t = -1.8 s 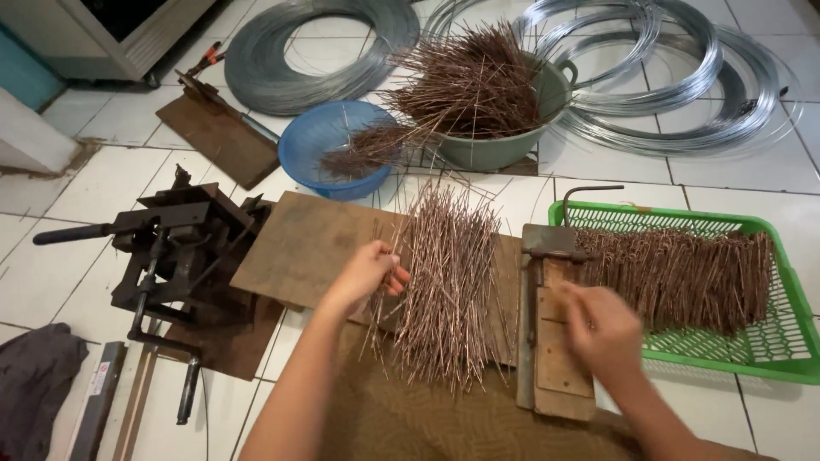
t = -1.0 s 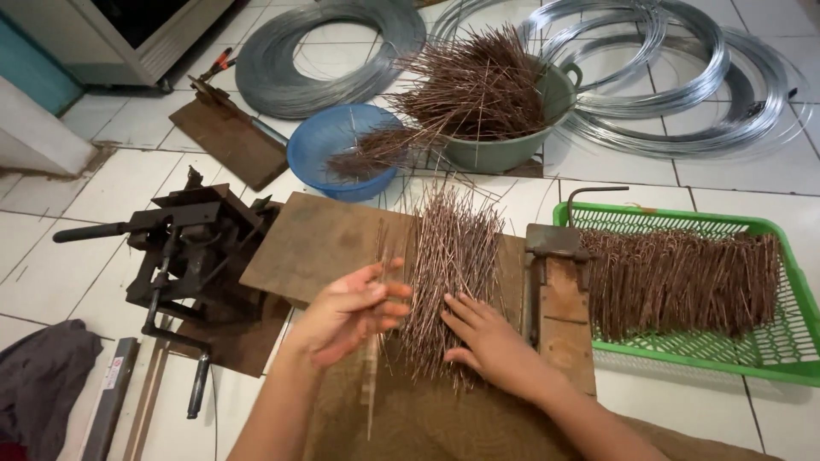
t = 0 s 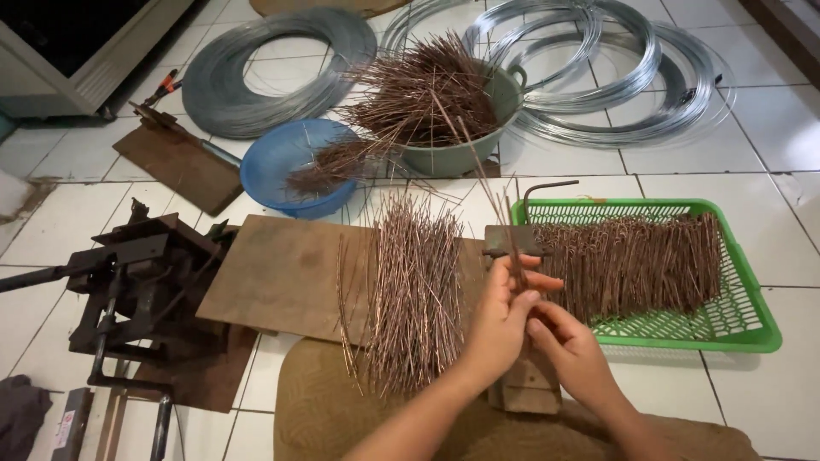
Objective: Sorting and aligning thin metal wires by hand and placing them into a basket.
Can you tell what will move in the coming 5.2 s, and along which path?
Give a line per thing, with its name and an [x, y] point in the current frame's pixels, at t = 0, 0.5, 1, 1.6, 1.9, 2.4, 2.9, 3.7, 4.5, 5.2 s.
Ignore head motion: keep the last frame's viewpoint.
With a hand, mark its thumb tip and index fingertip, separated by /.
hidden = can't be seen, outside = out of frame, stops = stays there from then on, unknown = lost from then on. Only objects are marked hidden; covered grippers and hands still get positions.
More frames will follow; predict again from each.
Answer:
small bunch of copper wires: [505, 230] [534, 248] [497, 240] [527, 266] [507, 266] [528, 272] [533, 290] [559, 241] [565, 166] [520, 187]
left hand: [531, 290]/[539, 255] [550, 303]/[566, 282] [516, 263]/[522, 232] [541, 290]/[549, 253] [526, 284]/[527, 247] [543, 305]/[558, 279] [544, 303]/[560, 289] [561, 256]/[567, 241] [566, 178]/[567, 167] [529, 176]/[529, 173]
right hand: [533, 329]/[526, 305] [556, 316]/[554, 309] [532, 350]/[532, 335] [539, 340]/[520, 322] [533, 334]/[519, 320] [537, 338]/[523, 329] [551, 339]/[526, 347] [547, 285]/[533, 278] [533, 221]/[533, 217] [515, 216]/[517, 218]

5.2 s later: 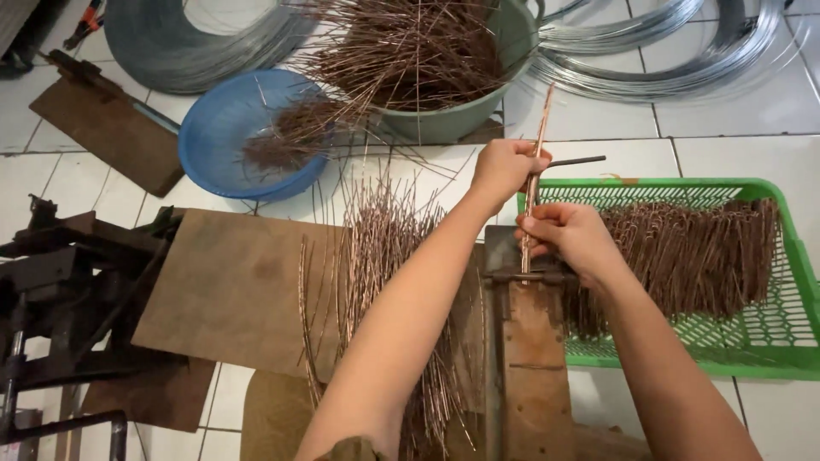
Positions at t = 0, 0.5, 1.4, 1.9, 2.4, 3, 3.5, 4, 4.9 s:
small bunch of copper wires: [534, 179] [526, 244] [525, 248] [525, 255] [534, 259] [543, 273] [536, 335] [541, 359] [541, 354]
bent metal lever of the bending jig: [538, 174] [538, 174] [538, 174] [538, 174] [538, 174] [582, 147] [664, 281] [624, 356] [624, 168]
left hand: [546, 163]/[546, 158] [535, 219]/[530, 216] [537, 235]/[514, 219] [537, 323]/[475, 277] [547, 332]/[483, 285] [548, 341]/[485, 291] [530, 335]/[481, 290] [542, 334]/[482, 290] [548, 337]/[472, 286]
right hand: [527, 222]/[529, 220] [536, 196]/[530, 199] [523, 207]/[525, 199] [524, 215]/[516, 204] [550, 190]/[561, 175] [574, 126]/[613, 89] [737, 428]/[740, 430] outside [689, 85]/[717, 73]

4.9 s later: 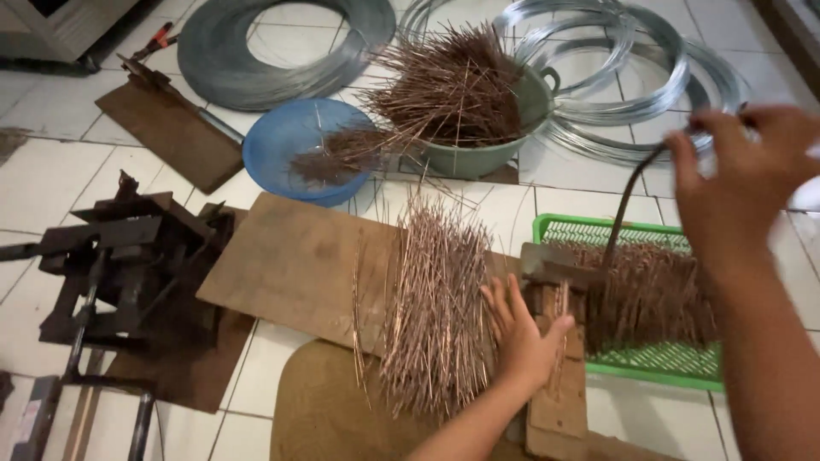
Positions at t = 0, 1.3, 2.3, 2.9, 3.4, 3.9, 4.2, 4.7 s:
small bunch of copper wires: [561, 328] [549, 320] [557, 258] [555, 291] hidden hidden hidden hidden
small bunch of copper wires: hidden hidden hidden hidden hidden hidden [392, 290] [375, 294]
bent metal lever of the bending jig: [630, 186] [547, 213] stops
left hand: [570, 311]/[503, 275] [557, 319]/[541, 320] [597, 354]/[551, 288] [580, 346]/[540, 284] [576, 329]/[539, 285] [404, 294]/[388, 301] [395, 297]/[388, 295] [360, 295]/[363, 288]
right hand: [678, 130]/[697, 123] [544, 371]/[555, 358] [559, 292]/[560, 284] [548, 327]/[552, 328] [563, 325]/[562, 326] [592, 297]/[588, 293] [548, 339]/[546, 328] [507, 361]/[501, 347]

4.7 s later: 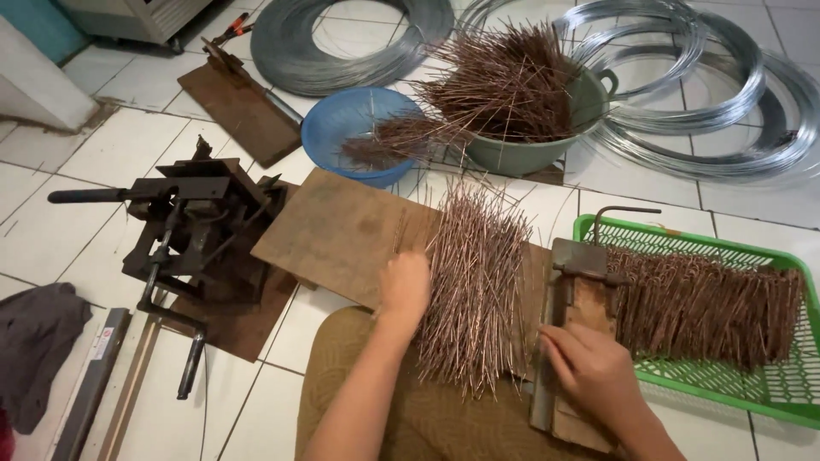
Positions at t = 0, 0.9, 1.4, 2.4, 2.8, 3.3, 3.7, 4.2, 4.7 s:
small bunch of copper wires: [423, 266] [477, 205] [585, 261] [556, 251] [560, 267] [565, 275] [576, 276] [629, 258] [593, 245]
left hand: [409, 264]/[411, 259] [510, 233]/[513, 227] [605, 274]/[609, 251] [570, 250]/[569, 227] [570, 262]/[575, 243] [575, 273]/[583, 257] [584, 275]/[599, 258] [640, 276]/[668, 272] [605, 251]/[621, 232]
right hand: [548, 342]/[544, 327] [600, 313]/[595, 302] [602, 330]/[587, 309] [604, 320]/[589, 307] [605, 326]/[595, 320] [604, 330]/[605, 313] [602, 331]/[588, 322] [601, 314]/[610, 309] [610, 309]/[611, 304]

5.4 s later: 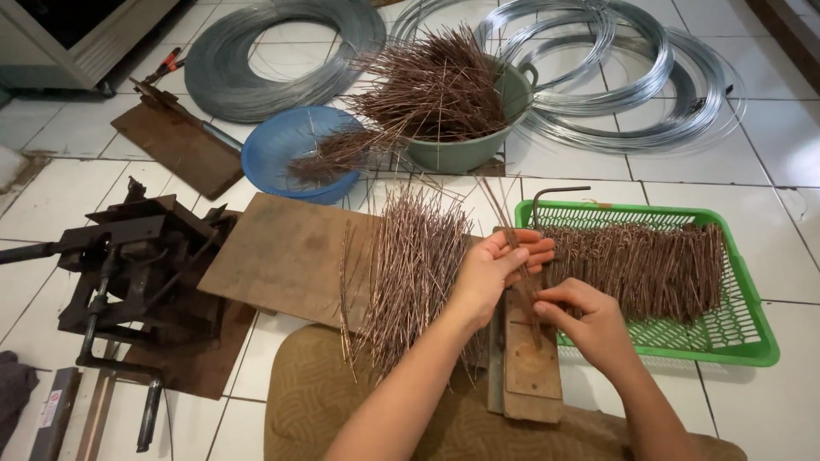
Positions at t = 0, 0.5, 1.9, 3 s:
small bunch of copper wires: [518, 256] [550, 271] [561, 152] [532, 184]
left hand: [524, 250]/[534, 233] [553, 267]/[572, 257] [565, 167]/[565, 153] [539, 178]/[539, 172]
right hand: [535, 309]/[538, 301] [560, 333]/[549, 339] [539, 212]/[536, 210] [526, 214]/[525, 215]

